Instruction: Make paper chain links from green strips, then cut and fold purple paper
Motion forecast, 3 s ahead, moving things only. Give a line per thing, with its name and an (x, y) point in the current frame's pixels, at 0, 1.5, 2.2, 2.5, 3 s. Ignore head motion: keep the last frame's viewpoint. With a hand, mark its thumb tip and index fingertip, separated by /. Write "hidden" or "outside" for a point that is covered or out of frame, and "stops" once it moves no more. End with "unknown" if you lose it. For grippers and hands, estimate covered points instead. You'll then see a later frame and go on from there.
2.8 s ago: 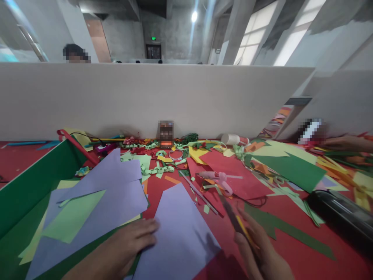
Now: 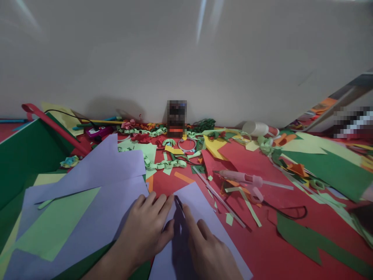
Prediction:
yellow-handled knife: (184, 216) (191, 221) (193, 228) (191, 229) (186, 220)
left hand: (169, 215)/(174, 195) (170, 193)/(181, 191) (172, 192)/(181, 192) (170, 193)/(179, 193) (170, 196)/(179, 195)
right hand: (201, 236)/(185, 205) (198, 235)/(188, 203) (200, 244)/(185, 210) stops

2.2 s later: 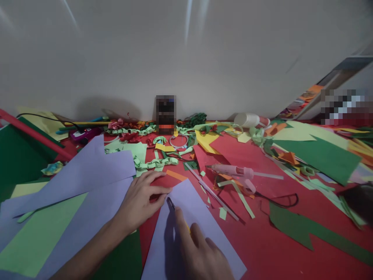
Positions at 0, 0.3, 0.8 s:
yellow-handled knife: (186, 226) (184, 227) (179, 218)

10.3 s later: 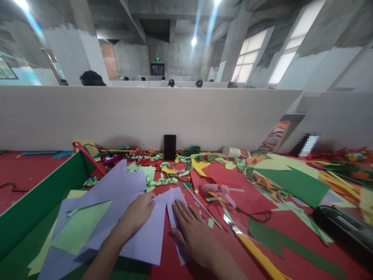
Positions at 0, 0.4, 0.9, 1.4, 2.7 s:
purple paper sheet: (143, 229) (143, 231) (139, 230) (128, 228) (167, 215)
narrow purple paper strip: (180, 222) (178, 223) (177, 222) (177, 226) (181, 213)
left hand: (153, 201)/(157, 199) (150, 203)/(156, 195) (145, 203)/(150, 197) (140, 203)/(145, 200) (154, 197)/(155, 207)
right hand: (172, 229)/(172, 206) (169, 227)/(172, 204) (169, 225)/(172, 203) (169, 225)/(172, 204) (186, 205)/(188, 221)

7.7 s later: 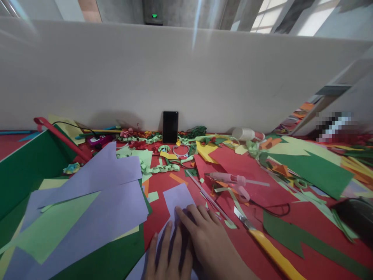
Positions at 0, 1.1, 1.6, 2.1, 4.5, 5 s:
right hand: (187, 225)/(176, 209) (179, 240)/(176, 212) (199, 259)/(191, 227) (222, 277)/(204, 241) outside unknown

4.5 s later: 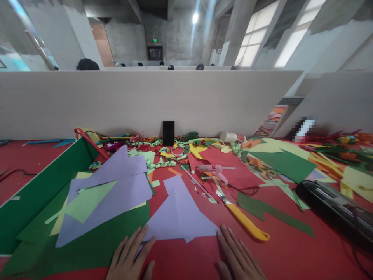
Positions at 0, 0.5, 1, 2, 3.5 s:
purple paper sheet: (177, 218) (177, 218) (182, 222) (181, 224) (180, 241)
left hand: (143, 254)/(153, 236) (152, 233)/(145, 216) (151, 236)/(154, 227) (157, 272)/(168, 260) (160, 265)/(165, 248)

